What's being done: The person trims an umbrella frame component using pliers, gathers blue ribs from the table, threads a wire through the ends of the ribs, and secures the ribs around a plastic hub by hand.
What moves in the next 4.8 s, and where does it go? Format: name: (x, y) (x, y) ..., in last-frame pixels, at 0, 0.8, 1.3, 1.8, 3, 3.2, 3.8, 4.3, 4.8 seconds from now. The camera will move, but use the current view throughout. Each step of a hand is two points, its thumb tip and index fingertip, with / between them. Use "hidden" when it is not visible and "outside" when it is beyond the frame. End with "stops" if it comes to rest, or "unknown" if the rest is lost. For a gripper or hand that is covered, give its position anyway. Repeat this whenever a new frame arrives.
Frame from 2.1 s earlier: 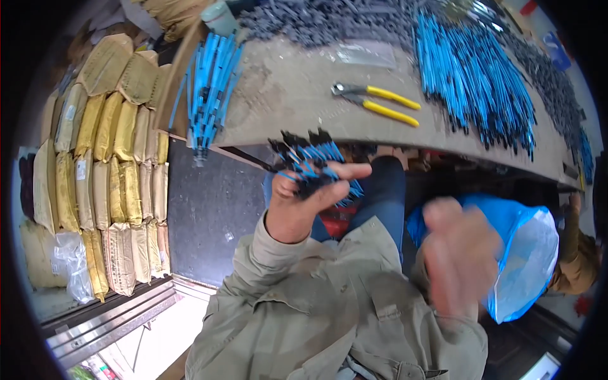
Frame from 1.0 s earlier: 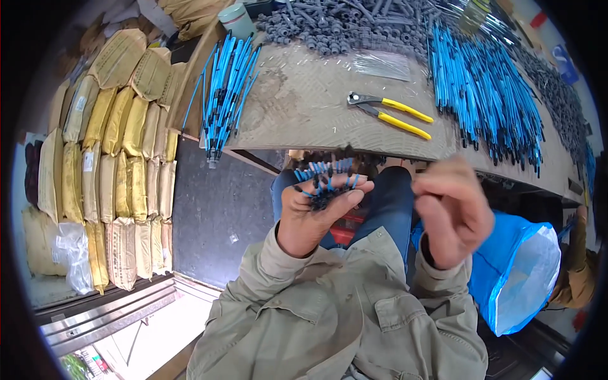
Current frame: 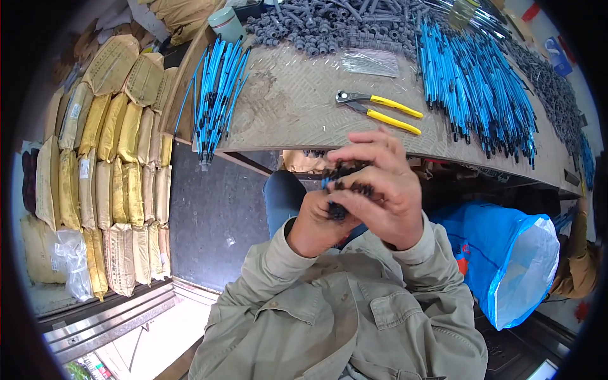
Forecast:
bundle of blue umbrella ribs with black joints: (346, 183) (323, 202) (318, 171) (306, 236) (319, 140) (322, 136) stops
thin silver wire: hidden hidden hidden hidden hidden (357, 131) (370, 127) hidden hidden
left hand: (361, 215)/(366, 201) (353, 248)/(370, 215) (350, 164)/(359, 146) (314, 240)/(334, 253) (329, 148)/(339, 140) (332, 150)/(343, 141) (332, 152)/(343, 141) (332, 151)/(344, 137) (328, 148)/(343, 136)
right hand: (345, 202)/(338, 187) (379, 160)/(357, 130) (364, 231)/(303, 233) (367, 172)/(301, 165) (375, 99)/(374, 94) (375, 136)/(364, 123) (363, 146)/(355, 121) (362, 134)/(349, 117) (362, 130)/(349, 118)

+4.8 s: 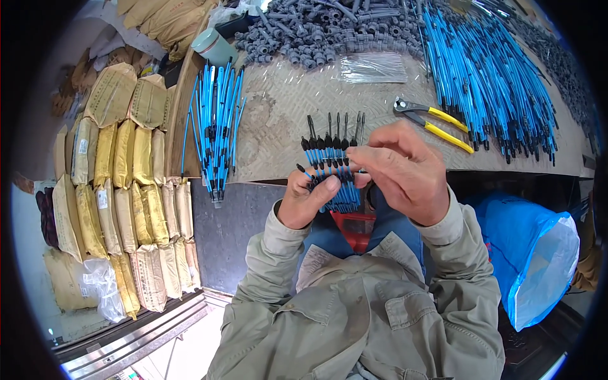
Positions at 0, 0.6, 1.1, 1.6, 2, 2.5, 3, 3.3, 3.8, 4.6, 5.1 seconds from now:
thin silver wire: hidden (362, 158) (333, 165) (332, 166) (347, 155) hidden hidden hidden hidden hidden hidden
left hand: (338, 181)/(353, 163) (329, 178)/(345, 163) (330, 181)/(344, 165) (333, 183)/(342, 163) (337, 186)/(347, 166) (342, 192)/(352, 174) (338, 191)/(355, 177) (328, 189)/(356, 174) (326, 180)/(344, 188) (292, 174)/(339, 158) (281, 175)/(334, 161)
right hand: (373, 160)/(357, 152) (373, 167)/(350, 155) (369, 171)/(353, 159) (358, 175)/(350, 158) (365, 168)/(353, 158) (368, 173)/(356, 162) (364, 170)/(356, 161) (368, 170)/(360, 161) (348, 176)/(343, 159) (333, 177)/(326, 167) (333, 178)/(329, 172)

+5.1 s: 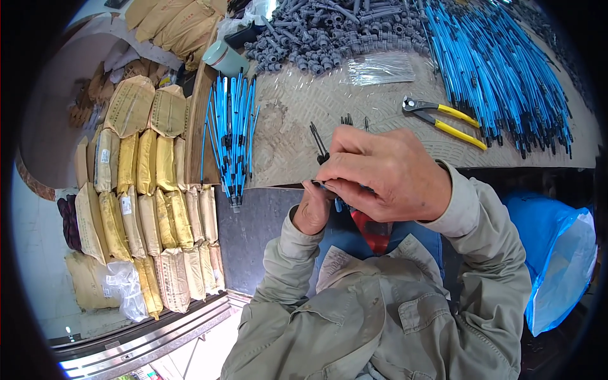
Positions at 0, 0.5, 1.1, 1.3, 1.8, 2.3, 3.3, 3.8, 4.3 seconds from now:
bundle of blue umbrella ribs with black joints: (338, 175) (340, 176) (348, 180) (351, 182) (350, 170) (348, 173) (346, 172) (348, 171) (344, 176)
thin silver wire: hidden hidden (360, 195) (368, 194) (380, 175) (396, 160) (381, 170) (366, 170) hidden
left hand: (293, 181)/(347, 165) (312, 180)/(348, 162) (370, 211)/(375, 189) (371, 208)/(376, 191) (369, 200)/(376, 176) (361, 193)/(363, 162) (351, 194)/(364, 183) (354, 196)/(363, 178) (357, 195)/(359, 187)
right hand: (340, 183)/(335, 177) (341, 186)/(343, 179) (353, 169)/(325, 146) (356, 166)/(331, 152) (381, 177)/(374, 162) (413, 165)/(402, 155) (411, 181)/(394, 167) (391, 181)/(374, 165) (368, 177)/(349, 161)

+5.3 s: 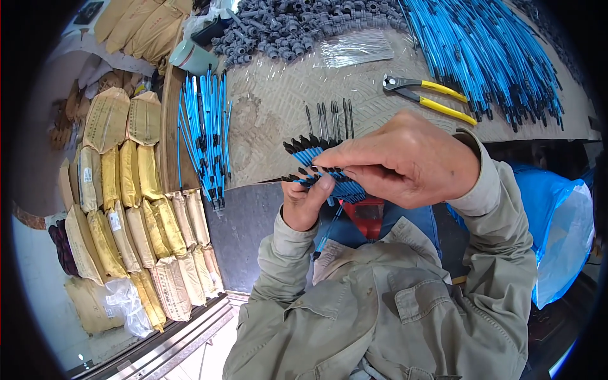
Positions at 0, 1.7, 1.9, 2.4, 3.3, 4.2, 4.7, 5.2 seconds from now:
bundle of blue umbrella ribs with black joints: (321, 164) (322, 163) (322, 163) (321, 162) (326, 165) (334, 165) (333, 150) (331, 153)
thin silver wire: hidden hidden hidden (324, 177) (317, 180) (334, 173) (333, 160) (332, 162)
left hand: (326, 176)/(332, 164) (306, 178)/(339, 163) (301, 180)/(337, 161) (303, 188)/(343, 165) (291, 176)/(348, 165) (356, 194)/(357, 171) (356, 184)/(359, 165) (355, 183)/(360, 165)
right hand: (361, 170)/(328, 161) (347, 176)/(328, 170) (346, 176)/(326, 170) (345, 179)/(335, 170) (342, 182)/(347, 172) (343, 152)/(314, 135) (364, 42)/(366, 43) (365, 36)/(365, 40)

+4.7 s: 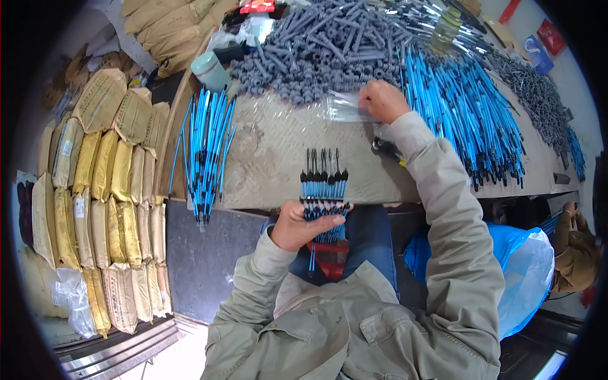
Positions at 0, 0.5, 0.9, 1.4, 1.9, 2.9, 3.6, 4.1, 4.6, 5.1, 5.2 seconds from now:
thin silver wire: (323, 201) (322, 202) (317, 202) (320, 202) (320, 204) hidden (311, 196) stops
thin silver wire: hidden hidden hidden (360, 114) (360, 130) (359, 172) (352, 172) (358, 175) (356, 173) (349, 172) (347, 172)
right hand: (362, 104)/(364, 105) (364, 99)/(364, 103) (359, 101)/(362, 104) (369, 112)/(369, 111) (384, 163)/(382, 156) (374, 181)/(369, 170) (370, 177)/(366, 169) (374, 177)/(370, 174) (370, 176)/(367, 172) (362, 176)/(357, 170) (362, 178)/(358, 171)

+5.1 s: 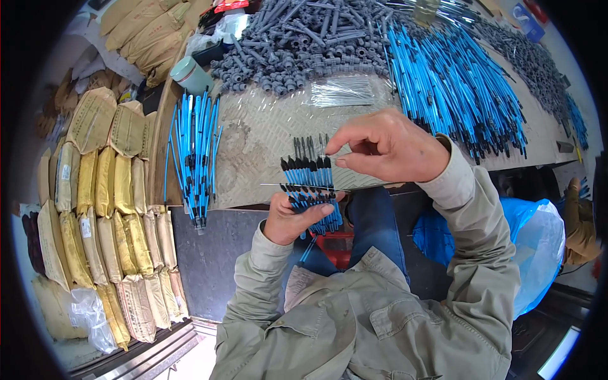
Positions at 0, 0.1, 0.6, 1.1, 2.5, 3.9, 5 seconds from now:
thin silver wire: (299, 186) (299, 186) (305, 187) (298, 185) (318, 183) (287, 188) (290, 201)
thin silver wire: (334, 156) (333, 155) (325, 159) (322, 158) (333, 156) (312, 158) (310, 167)
left hand: (329, 209)/(333, 193) (329, 208)/(333, 193) (329, 211)/(333, 196) (327, 211)/(331, 189) (334, 209)/(338, 193) (324, 210)/(325, 191) (327, 216)/(322, 184)
right hand: (349, 159)/(343, 153) (350, 160)/(344, 153) (339, 166)/(326, 161) (334, 166)/(321, 157) (338, 161)/(332, 154) (319, 164)/(313, 152) (325, 170)/(311, 160)

